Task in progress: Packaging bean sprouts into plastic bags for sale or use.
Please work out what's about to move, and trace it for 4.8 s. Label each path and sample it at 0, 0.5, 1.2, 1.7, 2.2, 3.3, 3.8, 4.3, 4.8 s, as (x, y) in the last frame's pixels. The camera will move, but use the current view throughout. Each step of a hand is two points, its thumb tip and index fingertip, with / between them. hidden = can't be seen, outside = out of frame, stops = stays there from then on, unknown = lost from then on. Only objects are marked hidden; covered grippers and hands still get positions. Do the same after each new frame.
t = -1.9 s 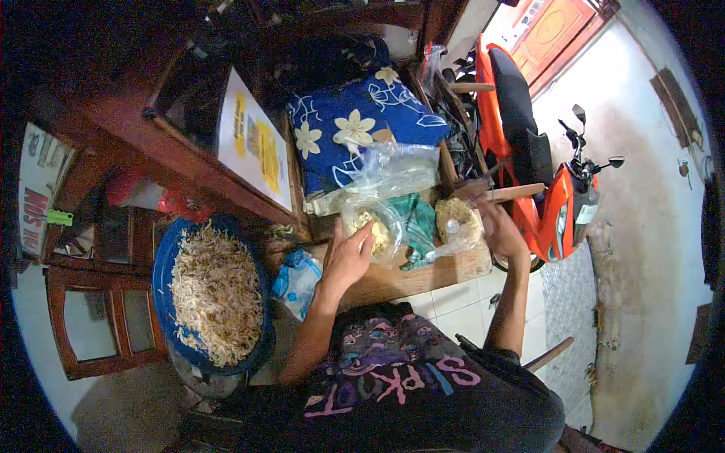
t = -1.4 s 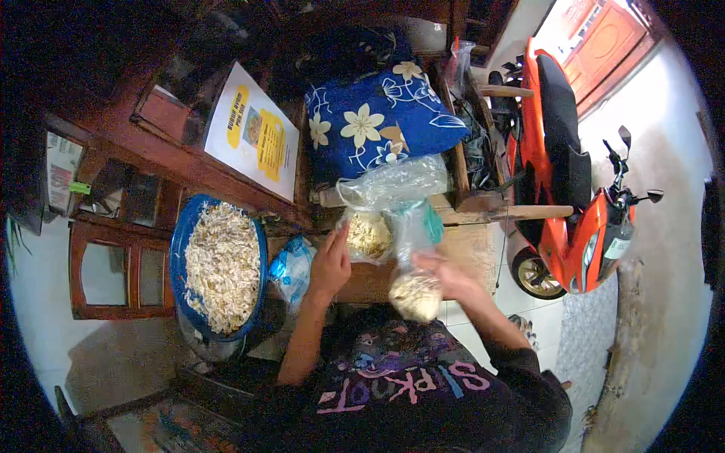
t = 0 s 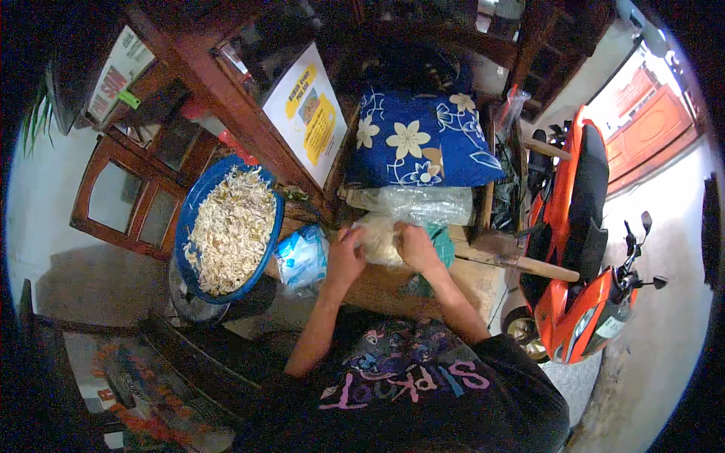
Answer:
clear plastic bag of bean sprouts: (376, 243) (373, 241) (384, 246) (386, 246) (388, 237) (388, 237) (370, 235) (326, 250) (298, 257)
long crinkled clear plastic bag: (382, 238) (371, 232) (374, 232) (386, 230) (431, 200) hidden (483, 175) (455, 168) (423, 193)
blue and white pack of plastic bags: (302, 258) (302, 258) (302, 258) (302, 258) (307, 258) (465, 175) (477, 261) (460, 294) (460, 294)
left hand: (360, 249)/(360, 228) (352, 250)/(345, 219) (362, 234)/(360, 217) (347, 259)/(346, 228) (328, 283)/(313, 253) (447, 222)/(461, 189) (340, 223)/(338, 207) (288, 245)/(281, 221) (262, 250)/(250, 224)
right hand: (394, 231)/(397, 227) (386, 234)/(374, 217) (384, 228)/(380, 222) (396, 217)/(394, 211) (490, 171)/(482, 166) (485, 212)/(494, 190) (520, 259)/(521, 247) (477, 205)/(476, 189) (443, 222)/(436, 199)

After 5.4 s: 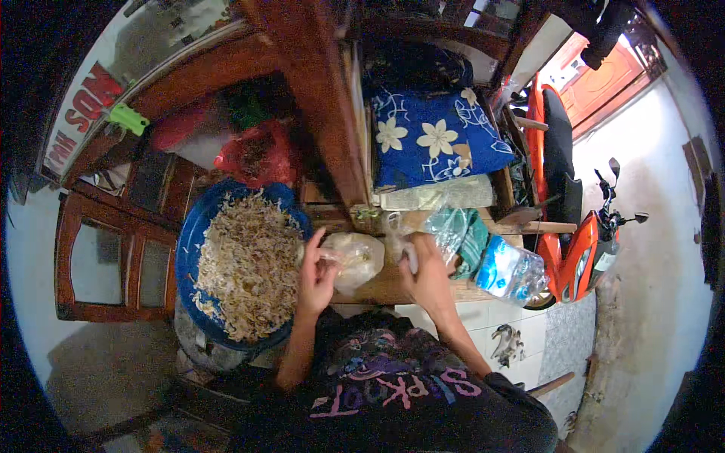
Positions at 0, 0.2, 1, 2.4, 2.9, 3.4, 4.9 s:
clear plastic bag of bean sprouts: (352, 260) (355, 255) (358, 267) (204, 275) (212, 281) (200, 271) (215, 268)
long crinkled clear plastic bag: (421, 232) (425, 258) stops
left hand: (335, 263)/(322, 230) (324, 268)/(314, 230) (299, 303)/(299, 279) (163, 305)/(146, 294) (147, 323)/(143, 311) (134, 306)/(132, 291) (146, 306)/(146, 284)
right hand: (402, 263)/(406, 242) (365, 265)/(361, 253) (289, 284)/(269, 266) (194, 268)/(197, 264) (201, 295)/(193, 285) (260, 294)/(240, 286) (213, 277)/(202, 263)

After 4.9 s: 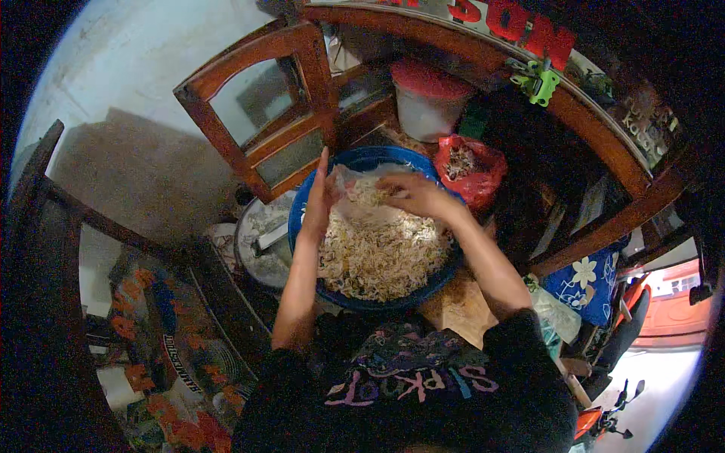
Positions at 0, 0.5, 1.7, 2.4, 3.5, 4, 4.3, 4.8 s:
clear plastic bag of bean sprouts: (365, 198) (394, 187) (362, 197) (393, 168) (368, 197) (365, 200) (376, 202) (369, 197)
left hand: (318, 168)/(323, 151) (349, 146)/(344, 132) (308, 160)/(314, 148) (348, 127)/(353, 114) (327, 164)/(329, 145) (330, 165)/(331, 148) (337, 175)/(340, 156) (328, 164)/(329, 149)
right hand: (389, 207)/(385, 188) (408, 249)/(408, 227) (371, 192)/(373, 185) (390, 242)/(396, 213) (377, 186)/(374, 174) (381, 204)/(374, 201) (368, 202)/(361, 192) (391, 260)/(389, 235)

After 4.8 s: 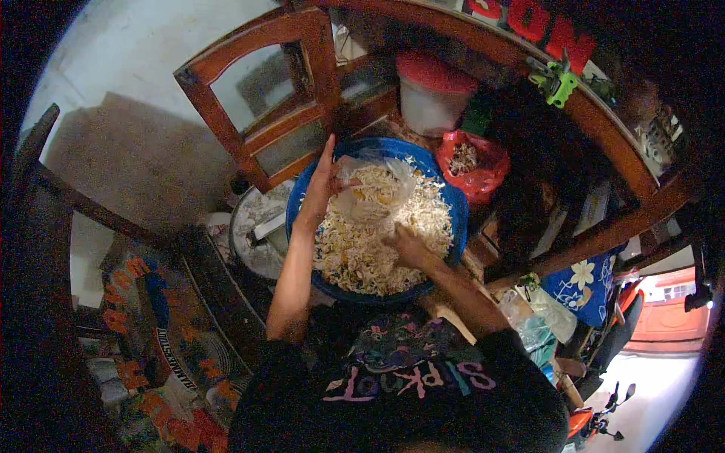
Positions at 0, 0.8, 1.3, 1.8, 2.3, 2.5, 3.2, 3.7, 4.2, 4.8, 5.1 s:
clear plastic bag of bean sprouts: (372, 190) (375, 198) (376, 211) (402, 237) (417, 232) (402, 233) (416, 241) (405, 239) (419, 232) (442, 232) (423, 241)
left hand: (330, 156)/(330, 140) (351, 175)/(347, 150) (366, 144)/(349, 123) (405, 208)/(407, 193) (415, 223)/(418, 210) (403, 236)/(402, 221) (417, 240)/(406, 238) (369, 232)/(363, 227) (399, 231)/(388, 208) (427, 244)/(422, 216) (422, 253)/(419, 220)
right hand: (391, 254)/(388, 229) (373, 188)/(369, 185) (401, 191)/(397, 181) (420, 232)/(425, 224) (436, 214)/(430, 205) (415, 240)/(419, 236) (413, 225)/(411, 233) (433, 244)/(438, 231) (414, 257)/(429, 248) (435, 249)/(441, 241) (426, 255)/(429, 243)

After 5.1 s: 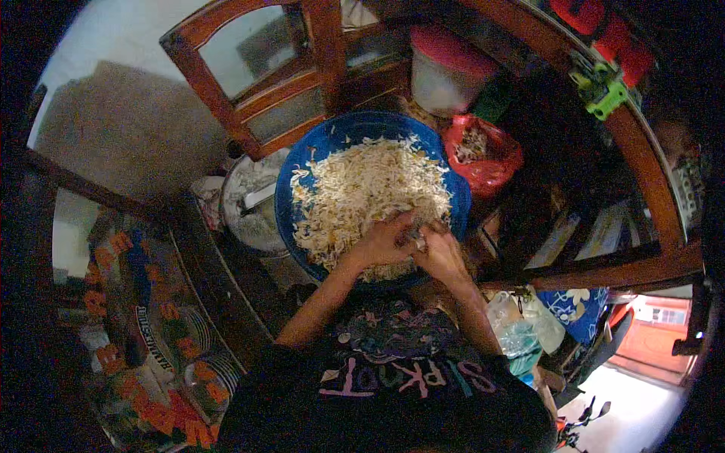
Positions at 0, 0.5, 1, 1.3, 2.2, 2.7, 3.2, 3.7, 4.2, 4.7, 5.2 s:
clear plastic bag of bean sprouts: (417, 234) (399, 223) (399, 226) (404, 216) (399, 221) (397, 222) (414, 223) (503, 288) (542, 384) (531, 333) (507, 302)
long crinkled clear plastic bag: (507, 323) (507, 323) (507, 323) (507, 323) (507, 323) (507, 323) (507, 323) (507, 323) (498, 318) (497, 305) (513, 298)
left hand: (414, 247)/(415, 211) (398, 237)/(405, 227) (396, 242)/(404, 232) (398, 238)/(404, 228) (399, 239)/(401, 229) (394, 242)/(392, 233) (411, 233)/(413, 223) (493, 290)/(499, 279) (490, 317)/(491, 293) (492, 307)/(505, 283) (500, 323)/(508, 291)
right hand: (418, 249)/(423, 237) (424, 246)/(422, 246) (416, 227)/(414, 225) (409, 223)/(407, 225) (417, 235)/(409, 228) (424, 230)/(419, 224) (423, 231)/(418, 221) (508, 305)/(503, 300) (564, 395)/(552, 407) (551, 345)/(547, 341) (535, 422)/(534, 423)

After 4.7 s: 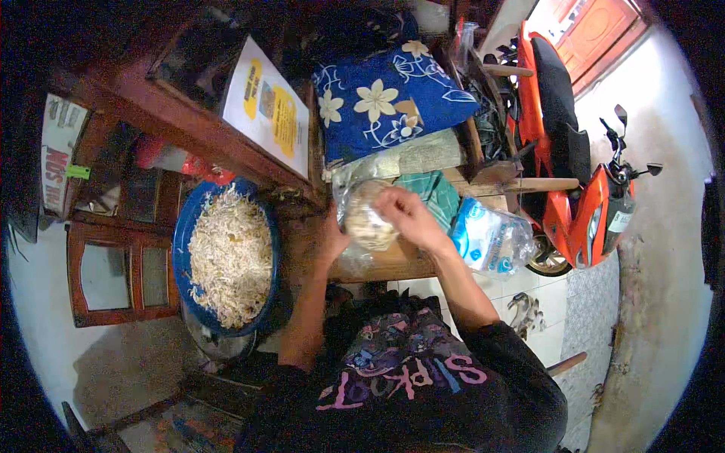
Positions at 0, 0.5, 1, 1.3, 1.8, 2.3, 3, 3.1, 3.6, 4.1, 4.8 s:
clear plastic bag of bean sprouts: (369, 215) (351, 210) (356, 200) (352, 205) (352, 205) (352, 205) (352, 205) (352, 205) (352, 205) (352, 205) hidden
long crinkled clear plastic bag: (351, 221) (337, 209) (335, 211) (320, 232) (320, 232) (320, 232) (320, 232) (320, 232) hidden hidden hidden
blue and white pack of plastic bags: (491, 237) (491, 237) (478, 241) (465, 250) (469, 253) (462, 240) (458, 239) (458, 239) (458, 239) (458, 239) hidden
smooth empty clear plastic bag: hidden hidden hidden hidden hidden hidden (471, 239) (435, 236) (275, 282) (225, 312) (187, 316)
left hand: (348, 228)/(333, 201) (352, 237)/(323, 211) (337, 226)/(337, 197) (425, 260)/(419, 229) (467, 303)/(475, 259) (469, 281)/(477, 243) (454, 286)/(465, 241) (423, 290)/(430, 245) (253, 309)/(256, 305) (220, 333)/(216, 335) (197, 334)/(181, 332)
right hand: (383, 206)/(381, 205) (541, 244)/(546, 243) (518, 259)/(507, 246) (489, 264)/(485, 253) (480, 273)/(483, 269) (475, 265)/(474, 260) (521, 222)/(522, 193) (482, 219)/(487, 197) (307, 240)/(309, 223) (222, 282)/(219, 284) (193, 272)/(185, 255)

